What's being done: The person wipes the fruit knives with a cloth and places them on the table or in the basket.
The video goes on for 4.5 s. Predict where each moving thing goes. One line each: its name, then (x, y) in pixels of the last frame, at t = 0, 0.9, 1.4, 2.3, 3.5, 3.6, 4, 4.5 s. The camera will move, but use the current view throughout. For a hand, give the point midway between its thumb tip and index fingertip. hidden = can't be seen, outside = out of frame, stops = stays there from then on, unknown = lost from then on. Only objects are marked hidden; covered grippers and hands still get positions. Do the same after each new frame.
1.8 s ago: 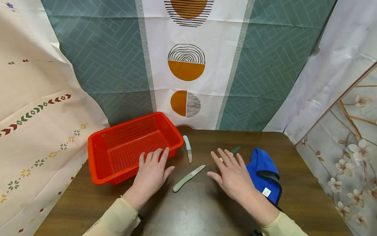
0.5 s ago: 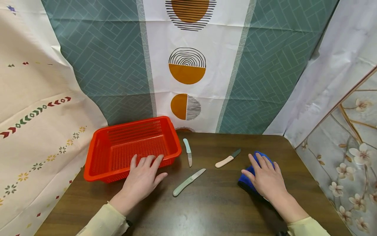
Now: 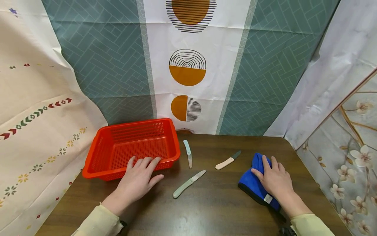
blue cloth: (258, 182) (262, 185) (267, 188) (270, 190) (266, 189) (265, 188) (259, 183) (248, 177)
left hand: (159, 169) (152, 169) (148, 168) (142, 170) (146, 164) (148, 163) (165, 168) (184, 182)
right hand: (257, 163) (258, 170) (260, 175) (256, 172) (255, 171) (254, 169) (248, 166) (238, 161)

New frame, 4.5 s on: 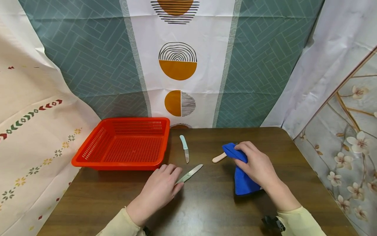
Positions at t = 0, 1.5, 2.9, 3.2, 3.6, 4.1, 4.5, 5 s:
blue cloth: (242, 170) (226, 168) (216, 158) (207, 160) (206, 161) (207, 160) (210, 159) (215, 156)
green-handled fruit knife: (187, 177) (186, 177) (187, 154) stops
left hand: (179, 178) (179, 182) (181, 159) stops
right hand: (233, 155) (216, 154) (209, 144) (199, 150) (195, 155) (196, 155) (200, 152) (206, 148)

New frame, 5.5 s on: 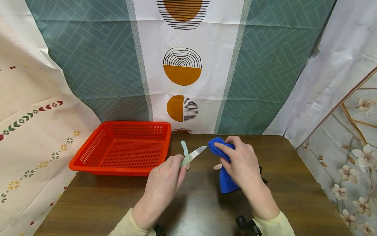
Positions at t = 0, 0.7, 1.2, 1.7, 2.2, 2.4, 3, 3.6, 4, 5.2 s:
blue cloth: (225, 163) (213, 165) (209, 169) (209, 169) (211, 168) (213, 166) (218, 164) (225, 163) (218, 163) (212, 167)
right hand: (215, 151) (204, 158) (199, 162) (199, 162) (202, 160) (204, 159) (209, 155) (217, 151) (210, 155) (203, 160)

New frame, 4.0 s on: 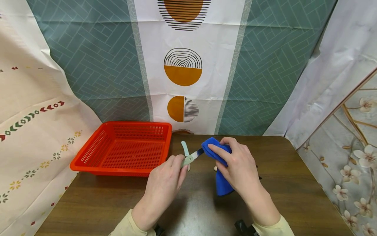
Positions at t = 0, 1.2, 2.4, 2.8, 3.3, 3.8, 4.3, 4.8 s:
blue cloth: (219, 163) (213, 167) (225, 162) (228, 160) (227, 160) (225, 160) (222, 161) (212, 167)
right hand: (211, 155) (203, 160) (218, 151) (221, 147) (221, 148) (218, 149) (214, 152) (203, 160)

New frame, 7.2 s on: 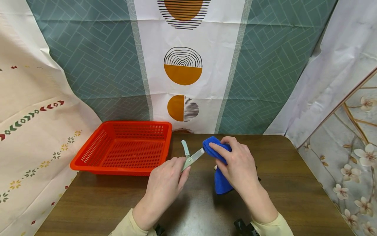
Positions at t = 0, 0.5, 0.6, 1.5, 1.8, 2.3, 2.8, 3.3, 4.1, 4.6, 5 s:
blue cloth: (219, 163) (223, 161) (221, 161) (210, 169) (210, 168) (213, 166) (215, 164) (219, 162) (215, 162) (208, 168) (208, 168)
right hand: (211, 153) (216, 150) (214, 150) (198, 164) (199, 163) (202, 160) (206, 157) (210, 154) (207, 155) (198, 163) (198, 163)

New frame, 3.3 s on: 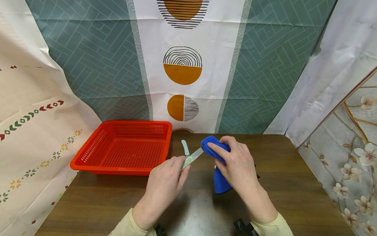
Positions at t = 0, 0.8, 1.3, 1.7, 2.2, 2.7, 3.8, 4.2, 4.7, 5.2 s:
blue cloth: (219, 162) (215, 162) (208, 167) (208, 167) (211, 166) (215, 163) (223, 161) (221, 163) (216, 167) (212, 170)
green-handled fruit knife: (188, 161) (188, 161) (186, 162) (186, 161) (187, 161) (188, 161) (185, 160) (168, 158) (157, 155) (150, 151)
left hand: (186, 165) (186, 165) (186, 165) (186, 165) (186, 165) (187, 165) (180, 167) (163, 165) (152, 162) (148, 155)
right hand: (210, 153) (207, 155) (198, 162) (198, 162) (202, 159) (208, 155) (217, 149) (214, 150) (207, 157) (202, 161)

